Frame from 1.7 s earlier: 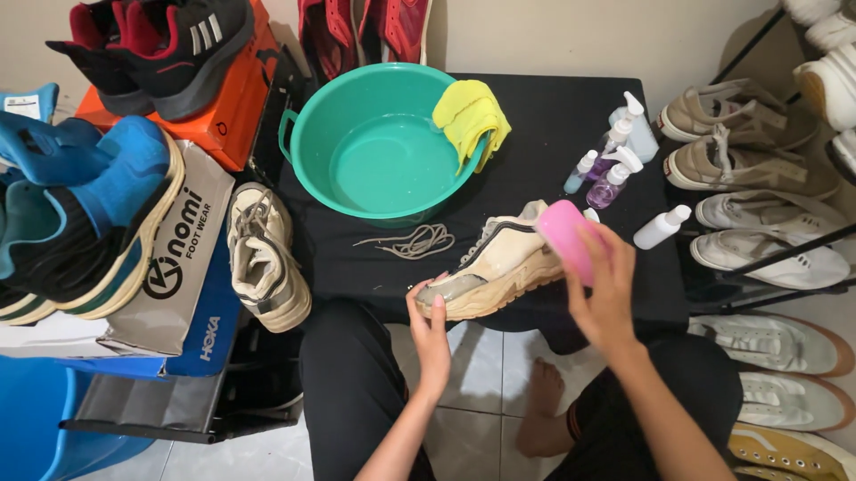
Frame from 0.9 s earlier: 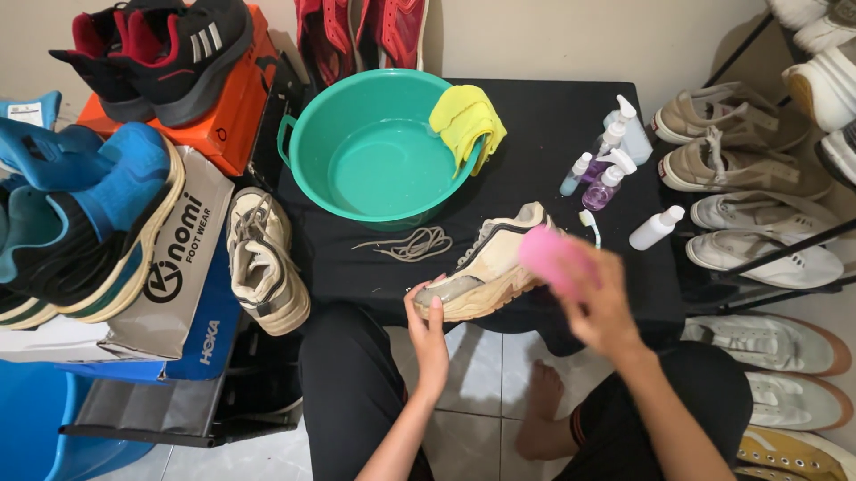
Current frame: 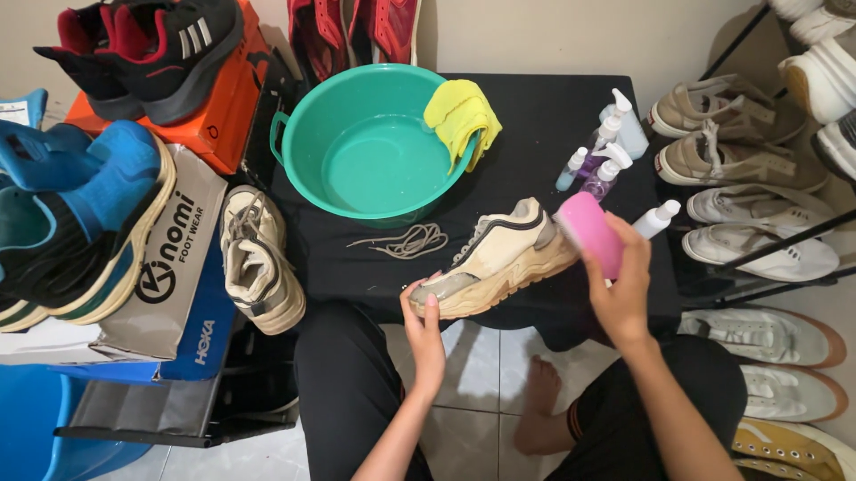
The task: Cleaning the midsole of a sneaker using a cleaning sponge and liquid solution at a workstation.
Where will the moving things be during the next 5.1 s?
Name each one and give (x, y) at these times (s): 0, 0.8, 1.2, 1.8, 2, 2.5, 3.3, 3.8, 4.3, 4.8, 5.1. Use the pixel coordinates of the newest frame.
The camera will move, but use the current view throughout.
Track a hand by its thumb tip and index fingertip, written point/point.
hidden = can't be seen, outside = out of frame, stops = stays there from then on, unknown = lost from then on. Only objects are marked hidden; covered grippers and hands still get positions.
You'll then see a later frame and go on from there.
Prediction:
pink scrub brush: (590, 234) (589, 229) (578, 232) (570, 230) (557, 196) (396, 136) (398, 151) (398, 134) (381, 115) (377, 79) (395, 85)
right hand: (587, 254)/(608, 223) (623, 227)/(587, 217) (623, 227)/(576, 218) (600, 226)/(567, 217) (581, 190)/(554, 177) (404, 156)/(403, 125) (409, 168)/(412, 147) (406, 153)/(405, 125) (390, 136)/(387, 103) (377, 106)/(378, 57) (387, 110)/(397, 60)

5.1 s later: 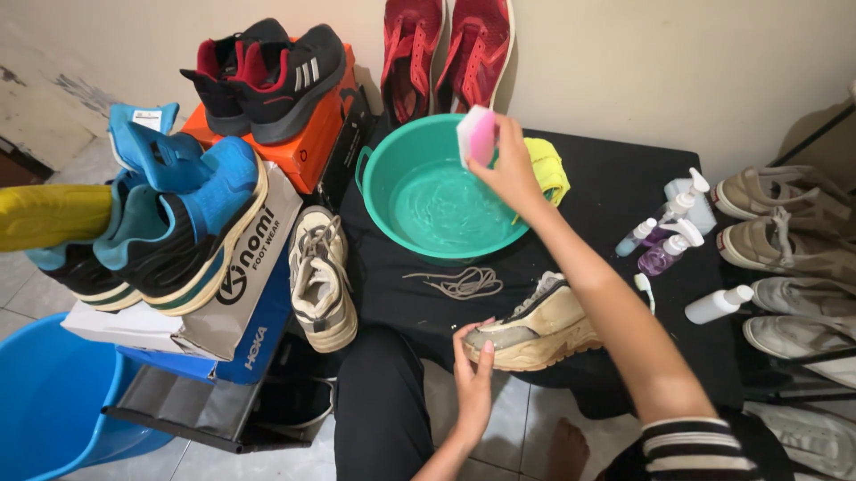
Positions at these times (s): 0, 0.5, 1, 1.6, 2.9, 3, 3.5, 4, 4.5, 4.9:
unlaced beige sneaker: (546, 327) (545, 326) (548, 326) (553, 323) (575, 287) (574, 295) (564, 295) (571, 297) (547, 313) (548, 315)
pink scrub brush: (477, 138) (467, 170) (472, 188) (504, 184) (517, 321) (497, 328) (479, 329) (486, 330) (605, 288) (616, 287)
left hand: (488, 342)/(482, 329) (487, 342)/(480, 327) (486, 343)/(479, 329) (474, 340)/(479, 330) (523, 352)/(459, 301) (520, 351)/(458, 304) (519, 349)/(465, 302) (515, 350)/(473, 310) (514, 350)/(480, 322) (513, 351)/(481, 324)
right hand: (466, 159)/(484, 116) (464, 192)/(473, 158) (471, 211)/(475, 170) (503, 211)/(504, 165) (530, 344)/(508, 314) (507, 351)/(488, 320) (486, 346)/(467, 321) (491, 344)/(473, 318) (600, 308)/(597, 275) (612, 309)/(608, 274)

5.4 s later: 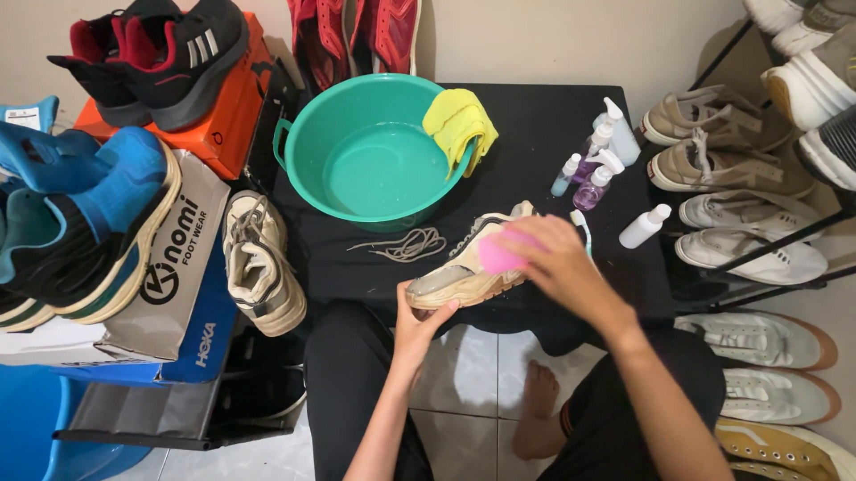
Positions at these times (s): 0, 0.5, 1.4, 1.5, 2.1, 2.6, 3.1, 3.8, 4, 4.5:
unlaced beige sneaker: (475, 269) (487, 265) (491, 266) (490, 267) (484, 273) (489, 265) (490, 267) (497, 279) (492, 277) (493, 268)
pink scrub brush: (508, 251) (539, 231) (542, 215) (538, 216) (495, 236) (541, 248) (548, 240) (549, 234) (558, 236) (583, 225)
left hand: (459, 303)/(427, 284) (459, 303)/(426, 283) (462, 310)/(430, 286) (461, 311)/(429, 287) (464, 310)/(431, 287) (459, 308)/(428, 288) (460, 309)/(429, 288) (482, 334)/(444, 289) (480, 338)/(440, 294) (486, 332)/(452, 309)
right hand: (512, 266)/(495, 244) (546, 252)/(528, 221) (540, 237)/(536, 202) (539, 238)/(534, 205) (497, 259)/(483, 224) (542, 269)/(528, 236) (550, 257)/(538, 233) (545, 260)/(541, 220) (549, 260)/(552, 217) (579, 238)/(598, 194)

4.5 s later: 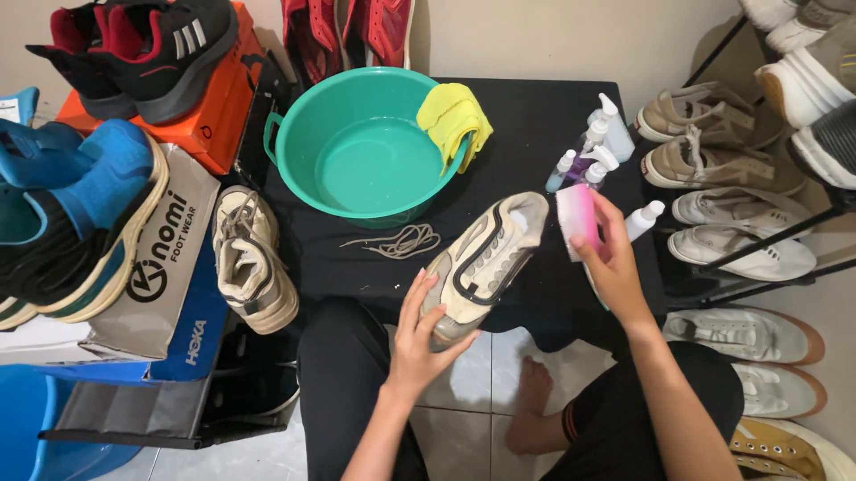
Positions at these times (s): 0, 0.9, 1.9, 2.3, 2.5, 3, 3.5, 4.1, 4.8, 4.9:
unlaced beige sneaker: (487, 265) (470, 257) (466, 257) (457, 274) (458, 268) (459, 268) (455, 258) (470, 237) (473, 237) (457, 279)
pink scrub brush: (578, 222) (399, 139) (393, 140) (468, 234) (480, 220) (490, 224) (496, 247) (472, 273) (469, 274) (475, 248)
left hand: (479, 330)/(445, 307) (470, 320)/(436, 291) (465, 316)/(442, 291) (467, 317)/(445, 290) (469, 316)/(446, 291) (470, 315)/(445, 286) (471, 316)/(441, 284) (471, 316)/(435, 285) (472, 316)/(417, 268) (473, 317)/(416, 267)
right hand: (573, 235)/(593, 190) (402, 166)/(388, 121) (407, 159)/(377, 123) (483, 250)/(444, 232) (493, 237)/(463, 210) (503, 243)/(476, 228) (506, 272)/(489, 253) (476, 281)/(456, 268) (477, 290)/(451, 267) (484, 273)/(457, 244)

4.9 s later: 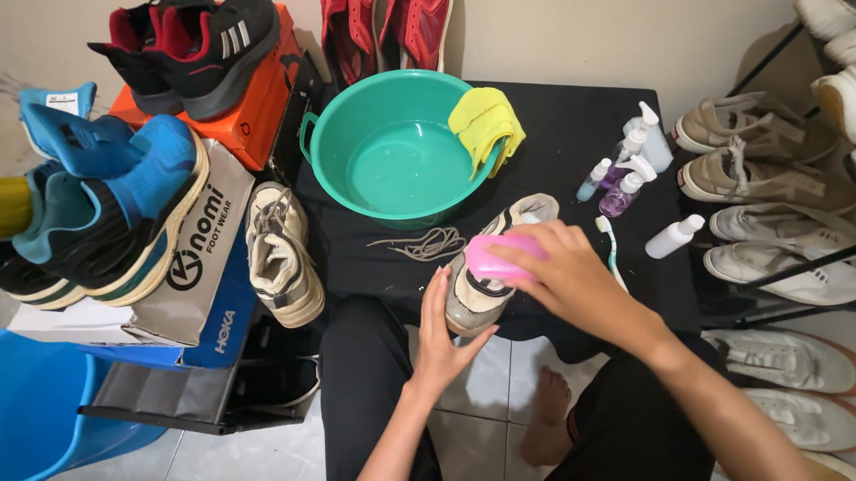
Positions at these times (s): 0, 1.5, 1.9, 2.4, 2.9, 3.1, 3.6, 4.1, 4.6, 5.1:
unlaced beige sneaker: (483, 286) (499, 249) (498, 252) (498, 255) (500, 256) (496, 263) stops
pink scrub brush: (503, 257) (463, 293) (460, 300) (460, 299) (466, 300) stops
small white spray bottle: (673, 238) (673, 238) (673, 238) (679, 234) (564, 252) (544, 246) (498, 233) (501, 239) (494, 243) (494, 245)
left hand: (496, 325)/(442, 273) (488, 331)/(440, 295) (486, 331)/(441, 293) (487, 331)/(442, 295) (488, 332)/(449, 294) stops
right hand: (511, 282)/(484, 252) (471, 312)/(467, 272) (587, 226)/(620, 188) (666, 214)/(676, 216) (563, 245)/(572, 246) (505, 239)/(535, 230) (477, 222)/(516, 227) (486, 213)/(523, 231) (480, 215)/(516, 234) (480, 218)/(517, 235)

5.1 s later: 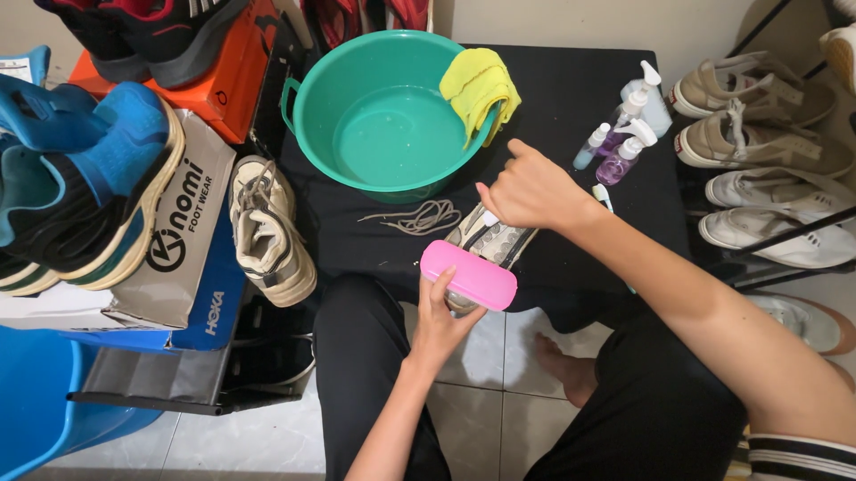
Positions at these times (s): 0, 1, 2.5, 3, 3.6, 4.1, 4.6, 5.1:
unlaced beige sneaker: (492, 239) (491, 239) (497, 225) (500, 225) (502, 225) (502, 223) (499, 235) (498, 237)
pink scrub brush: (468, 275) (468, 275) (465, 274) (467, 273) (466, 271) (467, 272) (574, 245) (564, 232)
small white spray bottle: (494, 215) (544, 171) (531, 228) (659, 180) (666, 207) (674, 208) stops
left hand: (488, 304)/(451, 271) (488, 302)/(451, 270) (491, 302)/(448, 266) (489, 304)/(448, 265) (494, 301)/(449, 261) (491, 306)/(441, 262) (500, 295)/(426, 251) (499, 295)/(436, 250)
right hand: (480, 187)/(518, 204) (479, 190)/(513, 205) (516, 207)/(541, 208) (624, 189)/(631, 191) (638, 221)/(684, 175) (473, 326)/(476, 264) (577, 280)/(577, 242) (566, 259)/(556, 236)

